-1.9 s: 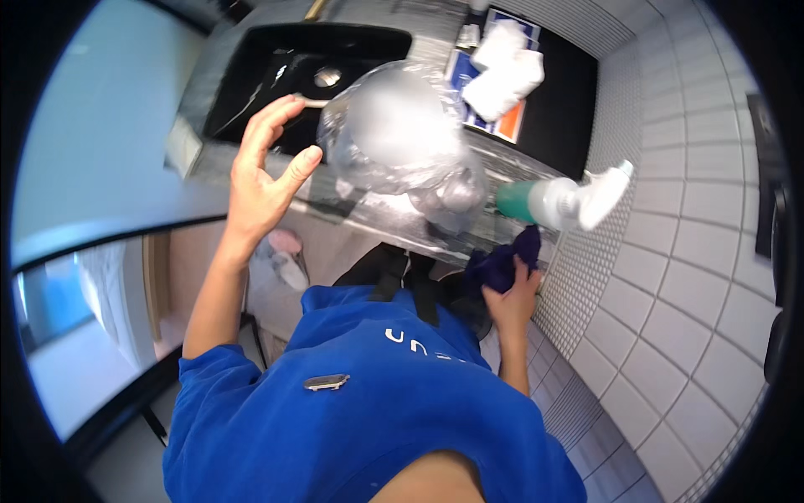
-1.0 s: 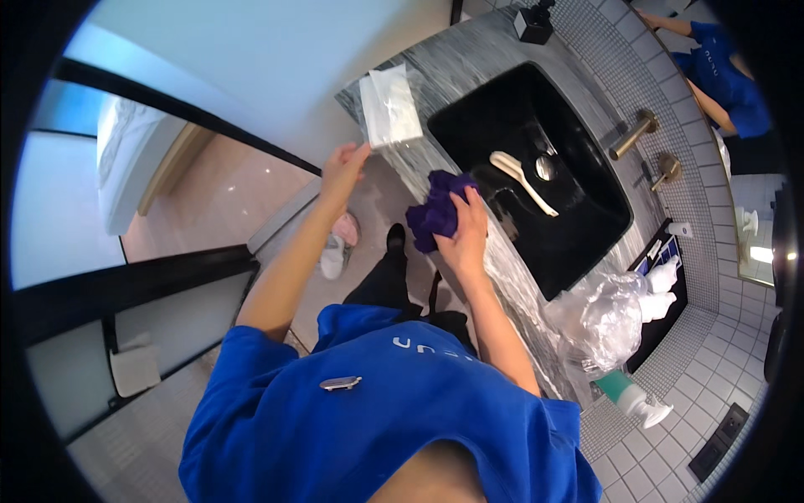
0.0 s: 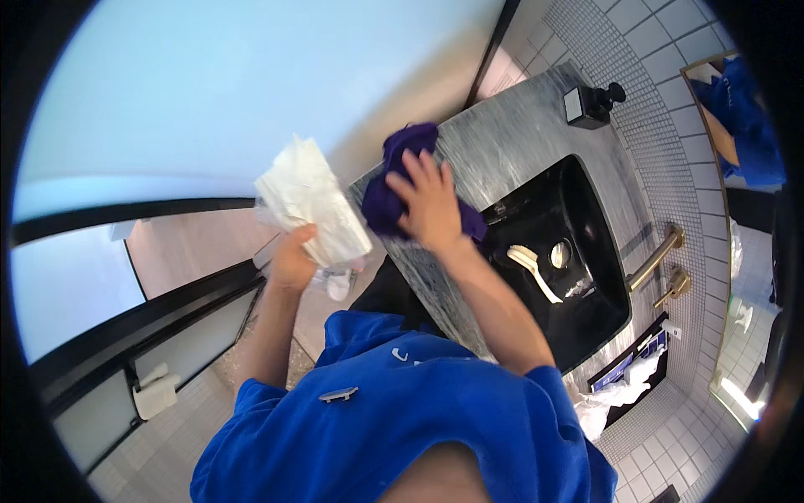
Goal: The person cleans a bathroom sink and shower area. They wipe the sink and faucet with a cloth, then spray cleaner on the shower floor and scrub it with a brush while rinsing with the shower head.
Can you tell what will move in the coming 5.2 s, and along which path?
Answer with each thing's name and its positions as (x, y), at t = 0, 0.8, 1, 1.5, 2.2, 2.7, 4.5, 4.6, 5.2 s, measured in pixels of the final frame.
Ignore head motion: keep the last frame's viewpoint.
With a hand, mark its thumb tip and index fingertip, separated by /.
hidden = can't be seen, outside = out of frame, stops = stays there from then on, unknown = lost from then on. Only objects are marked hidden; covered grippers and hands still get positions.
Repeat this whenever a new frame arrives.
purple cleaning cloth: (408, 186) (590, 250) (590, 263) (566, 188) (548, 110) (614, 206) (593, 340) (572, 345) (512, 326)
white tissue pack: (312, 204) (400, 223) stops
dark brown soap dispenser: (589, 106) (589, 106) (591, 104) (612, 148) (500, 79) (564, 99) (588, 107) stops
left hand: (310, 232)/(315, 209) (512, 150)/(501, 110) (584, 124)/(580, 78) (591, 167)/(612, 127) (495, 85)/(491, 58) (576, 129)/(556, 84) outside outside (519, 472)/(564, 474)
right hand: (403, 215)/(393, 178) (636, 241)/(624, 213) (632, 252)/(619, 227) (594, 159)/(626, 137) (518, 99)/(541, 75) (616, 174)/(623, 177) (578, 361)/(595, 359) (569, 365)/(584, 364) (496, 374)/(516, 366)

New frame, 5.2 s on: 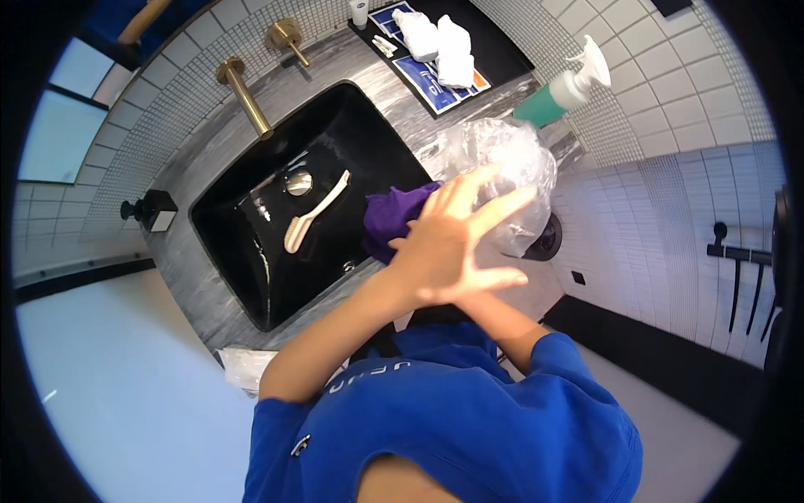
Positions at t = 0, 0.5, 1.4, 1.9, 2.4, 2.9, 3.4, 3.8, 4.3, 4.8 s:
purple cleaning cloth: (394, 216) (442, 262) (554, 155) (457, 277) (425, 240) (417, 237) stops
cream long-handled scrub brush: (315, 213) (315, 213) (315, 213) (315, 213) (315, 213) (315, 213) (315, 213) (295, 205) (361, 416) (514, 439)
crumpled clear plastic bag: (502, 176) (503, 165) (487, 135) (479, 127) stops
left hand: (504, 276)/(518, 196) (484, 197)/(469, 139) (461, 158)/(433, 114) (312, 337)/(306, 328) outside (585, 487)/(564, 495) (584, 487)/(559, 495) (575, 490)/(547, 499) (569, 502)/outside (532, 432)/(509, 413)
right hand: (404, 270)/(393, 247) (478, 279)/(466, 275) (558, 184)/(555, 170) (493, 264)/(454, 262) (411, 250)/(387, 232) (298, 249)/(294, 234) (308, 173)/(310, 160) (297, 166)/(309, 162) (311, 288)/(330, 279) (532, 393)/(525, 387)

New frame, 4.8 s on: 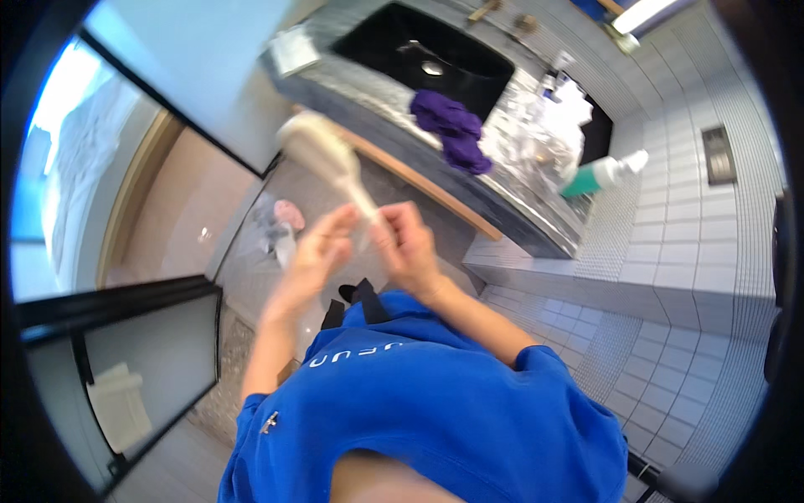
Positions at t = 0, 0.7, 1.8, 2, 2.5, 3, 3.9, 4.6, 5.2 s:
cream long-handled scrub brush: (337, 166) (276, 298) (209, 447) (226, 469) (245, 478) outside outside outside outside
spray bottle of green cleaner: (603, 174) (616, 177) (137, 421) (142, 444) (136, 431) (167, 462) outside outside outside
black-framed frosted glass shower door: (126, 377) (126, 377) (107, 441) (109, 425) (106, 419) hidden hidden hidden (98, 360)
left hand: (327, 235)/(338, 211) (300, 308)/(305, 311) (213, 434)/(219, 426) (224, 448)/(226, 438) (242, 456)/(241, 447) (239, 488)/(257, 493) outside outside outside
right hand: (374, 228)/(378, 218) (629, 157)/(630, 148) (131, 435)/(129, 438) (139, 458)/(139, 462) (132, 447)/(132, 450) (169, 476)/(168, 478) outside outside outside

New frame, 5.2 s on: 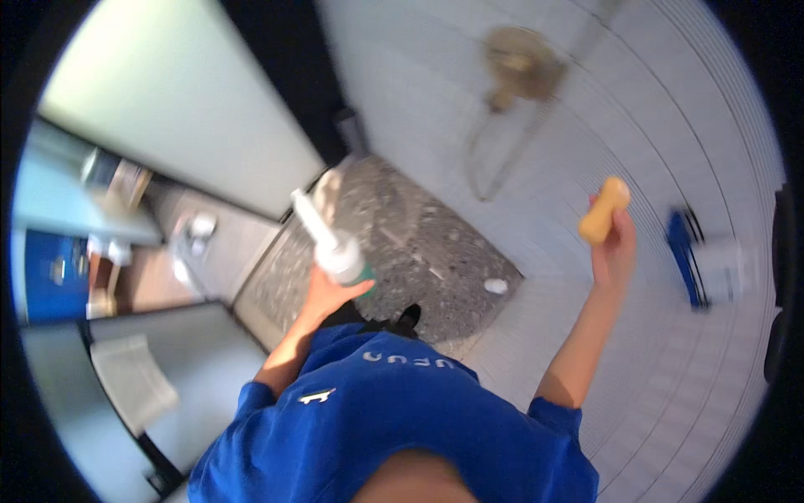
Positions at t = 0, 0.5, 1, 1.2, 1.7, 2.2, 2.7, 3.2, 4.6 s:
cream long-handled scrub brush: (327, 195) (183, 283) (157, 273) (164, 271) (178, 270) (171, 261) (196, 248) (294, 242) (520, 217)
spray bottle of green cleaner: (337, 251) (204, 294) (170, 270) (172, 264) (180, 261) (179, 251) (189, 267) (351, 299) (648, 334)
yellow peanut-shaped sponge: (604, 210) (229, 243) (185, 224) (178, 227) (183, 230) (167, 234) hidden hidden hidden
left hand: (370, 286)/(348, 251) (223, 303)/(202, 290) (177, 260)/(168, 275) (175, 252)/(171, 267) (187, 249)/(179, 258) (182, 245)/(179, 254) (198, 293)/(200, 266) (270, 278)/(286, 257) (490, 217)/(503, 217)
right hand: (616, 211)/(602, 192) (269, 229)/(273, 233) (210, 220)/(215, 224) (201, 225)/(206, 229) (200, 230)/(203, 225) (196, 235)/(197, 235) (175, 265)/(185, 243) (377, 289)/(405, 283) (679, 322)/(678, 325)

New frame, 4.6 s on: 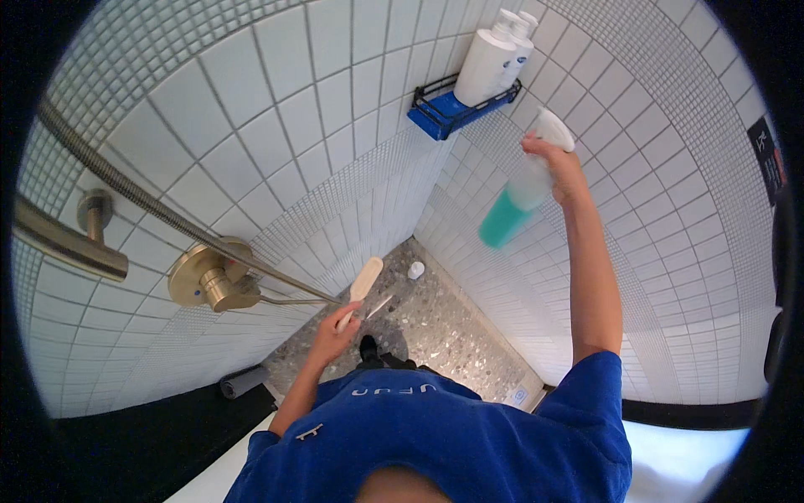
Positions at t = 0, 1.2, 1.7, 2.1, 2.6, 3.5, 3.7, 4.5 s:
cream long-handled scrub brush: (361, 288) (391, 397) (382, 425) (377, 434) (392, 437) (408, 437) (394, 434) (368, 424)
spray bottle of green cleaner: (528, 186) (469, 370) (469, 397) (472, 410) (484, 452) (391, 493) (379, 489) (342, 462)
left hand: (357, 324)/(358, 306) (394, 420)/(392, 410) (383, 444)/(382, 438) (373, 452)/(374, 446) (384, 454)/(384, 446) (395, 442)/(397, 438) (382, 436)/(385, 434) (360, 421)/(361, 422)
right hand: (528, 142)/(529, 140) (473, 345)/(473, 344) (482, 377)/(483, 377) (494, 398)/(494, 398) (504, 442)/(503, 442) (408, 501)/(405, 502) (392, 501)/(388, 501) (354, 470)/(349, 467)

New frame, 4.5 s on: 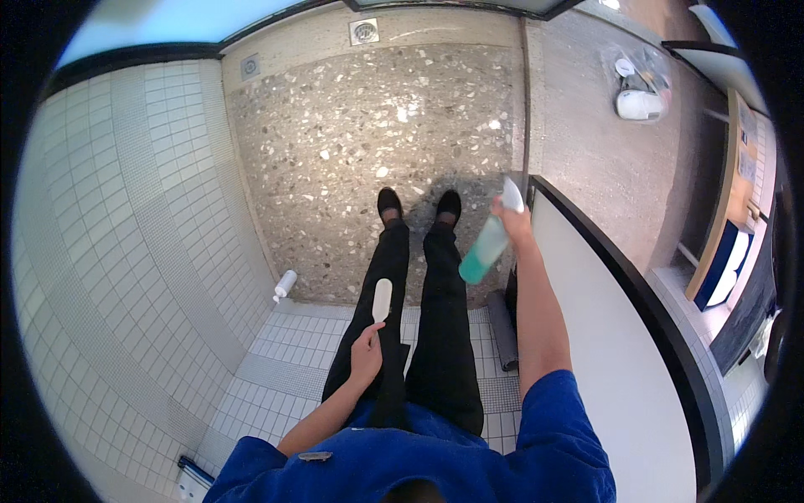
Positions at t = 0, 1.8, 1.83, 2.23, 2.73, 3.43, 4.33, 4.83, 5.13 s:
cream long-handled scrub brush: (381, 307) (341, 216) (344, 203) (413, 119) (493, 48) (527, 27) (275, 412) (195, 486) (211, 486)
spray bottle of green cleaner: (491, 238) (474, 317) (459, 321) (365, 357) (483, 231) (607, 99) (607, 99) hidden hidden
left hand: (378, 334)/(382, 324) (329, 246)/(333, 236) (330, 235)/(335, 226) (382, 151)/(391, 140) (468, 55)/(470, 56) (517, 30)/(515, 30) (281, 393)/(296, 392) (265, 440)/(267, 434) (239, 461)/(238, 457)
right hand: (494, 207)/(498, 206) (485, 292)/(487, 296) (480, 297)/(481, 301) (376, 336)/(371, 339) (495, 217)/(496, 241) (591, 94)/(592, 120) (278, 392)/(291, 386) (181, 477)/(185, 478) (200, 487)/(201, 482)

